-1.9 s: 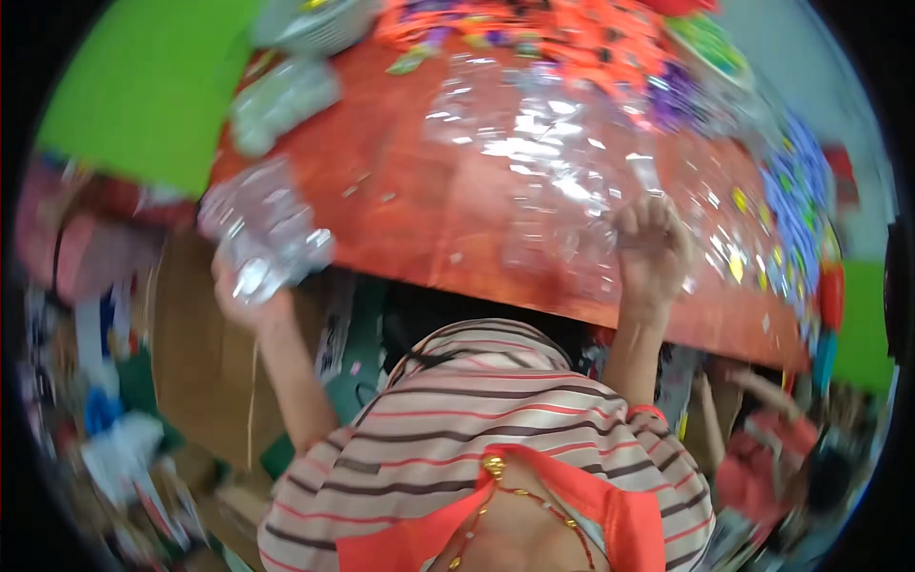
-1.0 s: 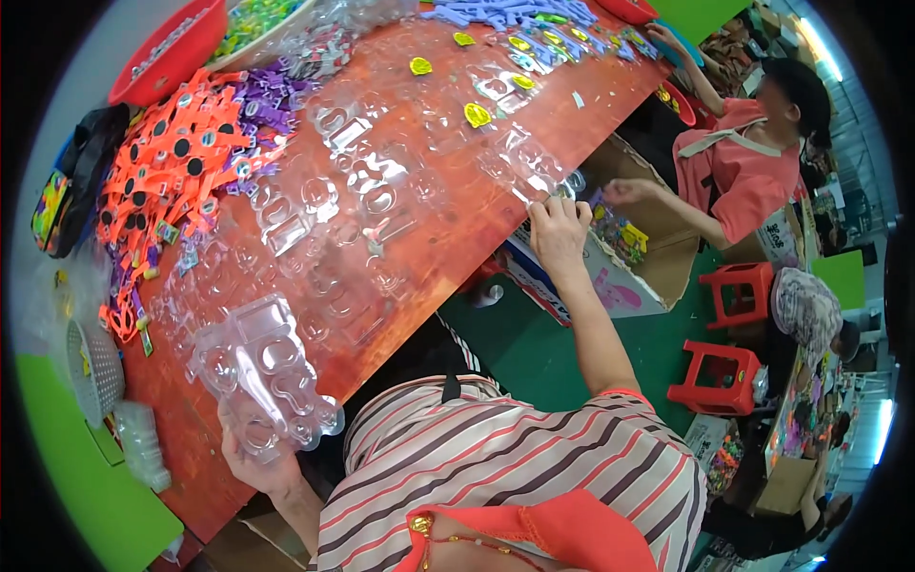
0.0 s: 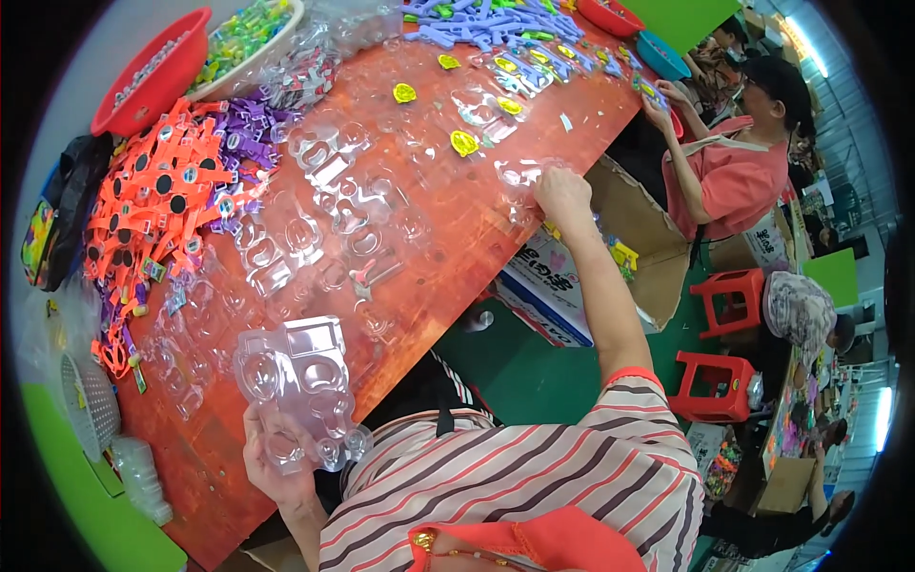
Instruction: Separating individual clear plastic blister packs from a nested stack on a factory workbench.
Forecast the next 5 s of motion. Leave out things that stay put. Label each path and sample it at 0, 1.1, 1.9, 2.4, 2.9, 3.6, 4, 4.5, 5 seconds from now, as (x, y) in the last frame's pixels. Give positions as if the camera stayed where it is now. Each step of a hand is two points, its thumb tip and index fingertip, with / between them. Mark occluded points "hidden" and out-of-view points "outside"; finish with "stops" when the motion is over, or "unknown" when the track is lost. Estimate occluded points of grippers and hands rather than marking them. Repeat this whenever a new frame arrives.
thin stack of clear blister packs: (299, 393) (346, 283) (337, 219) (252, 289) (277, 314) (258, 336) (266, 336) (277, 346) (281, 344)
clear blister pack: (532, 186) (540, 160) stops
clear blister pack: hidden hidden hidden (579, 240) (469, 205) (496, 235) (488, 209) (508, 186) (508, 186)
left hand: (245, 431)/(258, 397) (343, 308)/(322, 271) (334, 268)/(331, 234) (214, 335)/(206, 298) (235, 368)/(231, 322) (229, 393)/(226, 356) (234, 396)/(230, 358) (243, 395)/(237, 360) (249, 393)/(246, 359)
right hand: (541, 178)/(549, 186) (449, 199)/(441, 198) (361, 288)/(354, 291) (614, 234)/(607, 245) (466, 226)/(483, 233) (507, 237)/(513, 227) (505, 192)/(513, 197) (438, 200)/(446, 166) (436, 181)/(447, 155)

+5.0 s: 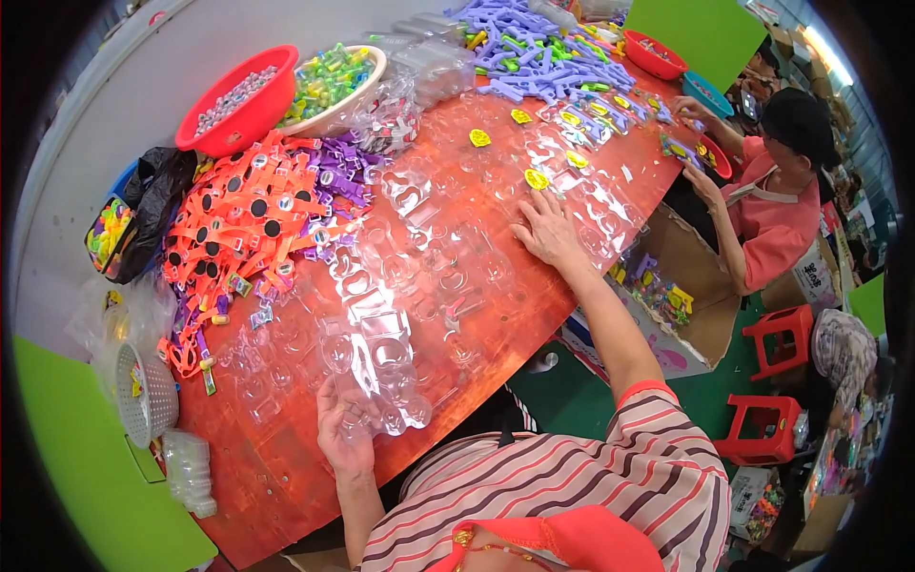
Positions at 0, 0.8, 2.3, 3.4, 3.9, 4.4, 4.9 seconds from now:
thin stack of clear blister packs: (372, 365) (347, 374) (367, 383) (382, 393) (383, 388) (374, 334) (386, 324)
clear blister pack: (583, 232) (583, 232) (580, 229) (564, 239) stops
left hand: (336, 405)/(334, 376) (313, 414)/(309, 386) (327, 420)/(325, 387) (347, 428)/(346, 396) (348, 424)/(347, 390) (361, 370)/(365, 332) (384, 362)/(385, 332)
right hand: (515, 228)/(525, 205) (440, 158)/(446, 142) (538, 245)/(546, 214) (460, 290)/(457, 259) (475, 254)/(467, 238) (396, 386)/(394, 375) (413, 381)/(400, 379)

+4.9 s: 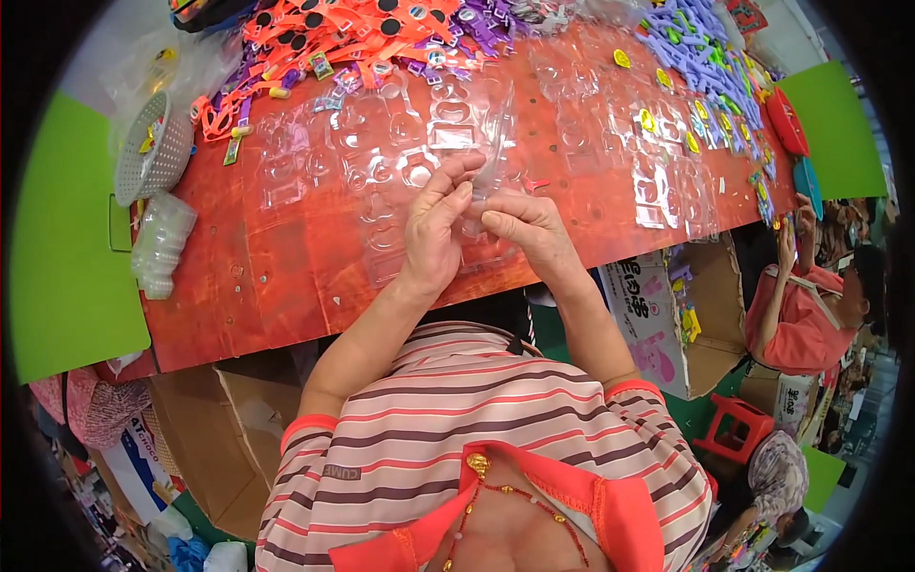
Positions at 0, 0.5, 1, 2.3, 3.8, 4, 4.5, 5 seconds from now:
thin stack of clear blister packs: (490, 150) (502, 158) (422, 160) (371, 210) (383, 237) (373, 230) (362, 234) (356, 230)
clear blister pack: hidden hidden (699, 267) (607, 233) (608, 221) (626, 227) stops
clear blister pack: (457, 114) (457, 114) (457, 114) (457, 114) (457, 114) (457, 114) (470, 114) (515, 107)
left hand: (464, 187)/(478, 160) (484, 222)/(486, 168) (406, 208)/(396, 151) (322, 258)/(323, 214) (341, 270)/(346, 228) (330, 259)/(335, 218) (322, 265)/(323, 227) (313, 260)/(313, 223)
right hand: (487, 219)/(469, 213) (493, 231)/(487, 232) (715, 308)/(706, 314) (587, 248)/(586, 237) (617, 204)/(629, 207) (630, 189)/(640, 195) (459, 125)/(469, 94) (454, 124)/(459, 84)

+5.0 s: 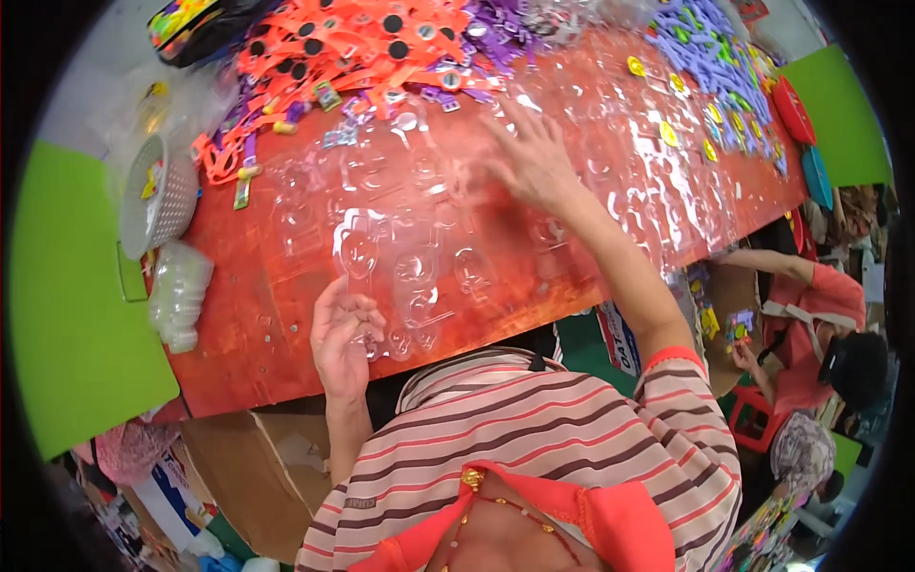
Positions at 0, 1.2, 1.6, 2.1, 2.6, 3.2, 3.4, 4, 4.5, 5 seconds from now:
thin stack of clear blister packs: (389, 283) (389, 306) (358, 342) (359, 320) (388, 300) (388, 313) (388, 313) hidden hidden hidden
thick stack of clear blister packs: (179, 293) (179, 293) (179, 293) (179, 293) (179, 293) (179, 293) (179, 293) (200, 292) (208, 295) (242, 302)
clear blister pack: (303, 207) (303, 207) (313, 200) (333, 184) stops
clear blister pack: (372, 172) (409, 168) (423, 165) (423, 165) (423, 165) hidden hidden hidden hidden hidden
clear blister pack: (543, 143) (507, 153) hidden hidden hidden hidden hidden hidden hidden hidden
left hand: (350, 318)/(344, 278) (357, 337)/(347, 297) (331, 382)/(317, 346) (321, 333)/(325, 302) (339, 316)/(325, 276) (376, 229)/(379, 203) (261, 255)/(247, 236) (206, 348)/(180, 341) (199, 363)/(199, 340) (229, 355)/(219, 340)
right hand: (479, 161)/(481, 116) (404, 203)/(389, 163) (325, 238)/(310, 205) (349, 217)/(323, 186) (427, 255)/(427, 250) (411, 293)/(396, 266) (405, 282)/(388, 257) (240, 300)/(229, 290) (226, 322)/(212, 328) (229, 340)/(229, 326)

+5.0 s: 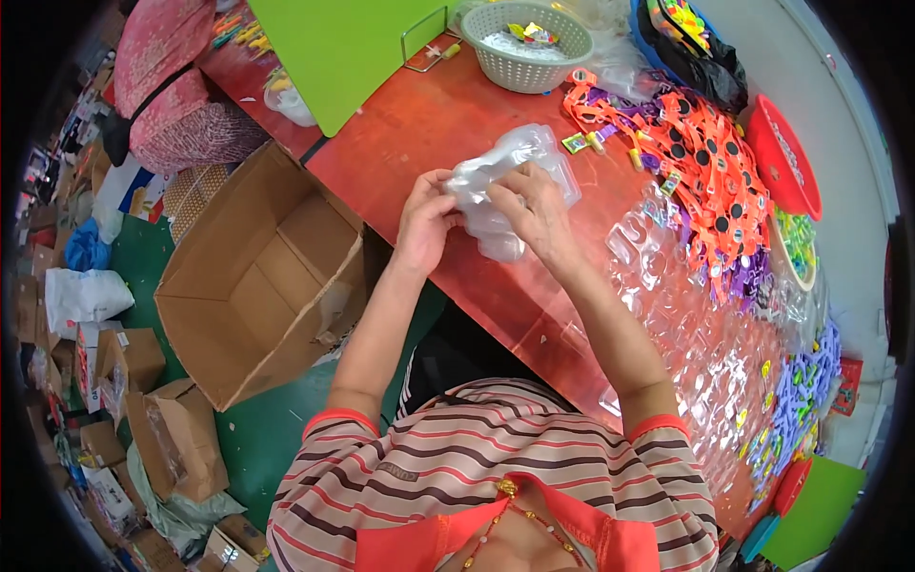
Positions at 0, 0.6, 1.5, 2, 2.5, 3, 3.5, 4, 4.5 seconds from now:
thick stack of clear blister packs: (512, 189) (495, 179) (392, 225) (409, 228) (431, 102) stops
thin stack of clear blister packs: hidden hidden (627, 177) (537, 155) (522, 189) (395, 249) (470, 216) (483, 242) (494, 236)
clear blister pack: hidden hidden hidden hidden hidden (539, 179) (569, 190) stops
left hand: (450, 194)/(452, 174) (480, 203)/(470, 161) (357, 243)/(358, 208) (377, 257)/(367, 213) (491, 217)/(479, 178) (346, 271)/(364, 241) (496, 289)/(473, 229) (501, 311)/(478, 244) (484, 308)/(470, 246)
right hand: (495, 197)/(496, 187) (498, 226)/(495, 228) (653, 213)/(645, 209) (557, 191)/(560, 193) (540, 235)/(545, 239) (602, 210)/(597, 203) (494, 268)/(492, 270) (495, 288)/(494, 294) (497, 299)/(494, 294)

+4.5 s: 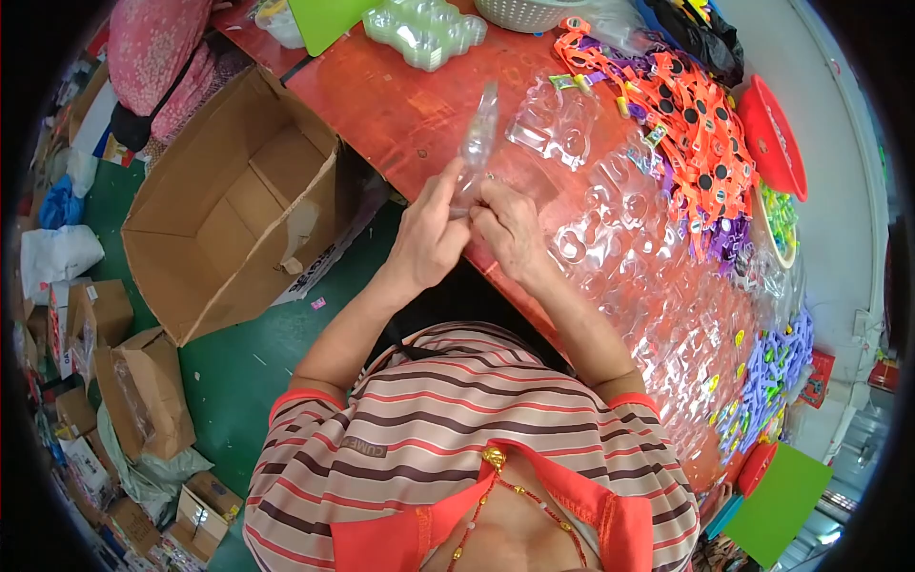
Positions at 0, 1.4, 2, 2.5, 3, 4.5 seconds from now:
thin stack of clear blister packs: (476, 147) (303, 179) (495, 224) (545, 209) (476, 139) (452, 132)
clear blister pack: (555, 122) (555, 122) (559, 111) (593, 110) (602, 108) (602, 108)
clear blister pack: hidden (470, 176) (509, 152) (509, 152) (548, 132) (532, 152)
left hand: (461, 220)/(451, 156) (286, 209)/(295, 205) (472, 224)/(468, 222) (516, 184)/(510, 182) (440, 159)/(452, 145) (439, 190)/(440, 154)
right hand: (475, 211)/(471, 208) (551, 182)/(545, 172) (568, 129)/(571, 109) (593, 128)/(589, 104) (578, 149)/(575, 135) (454, 198)/(438, 187)

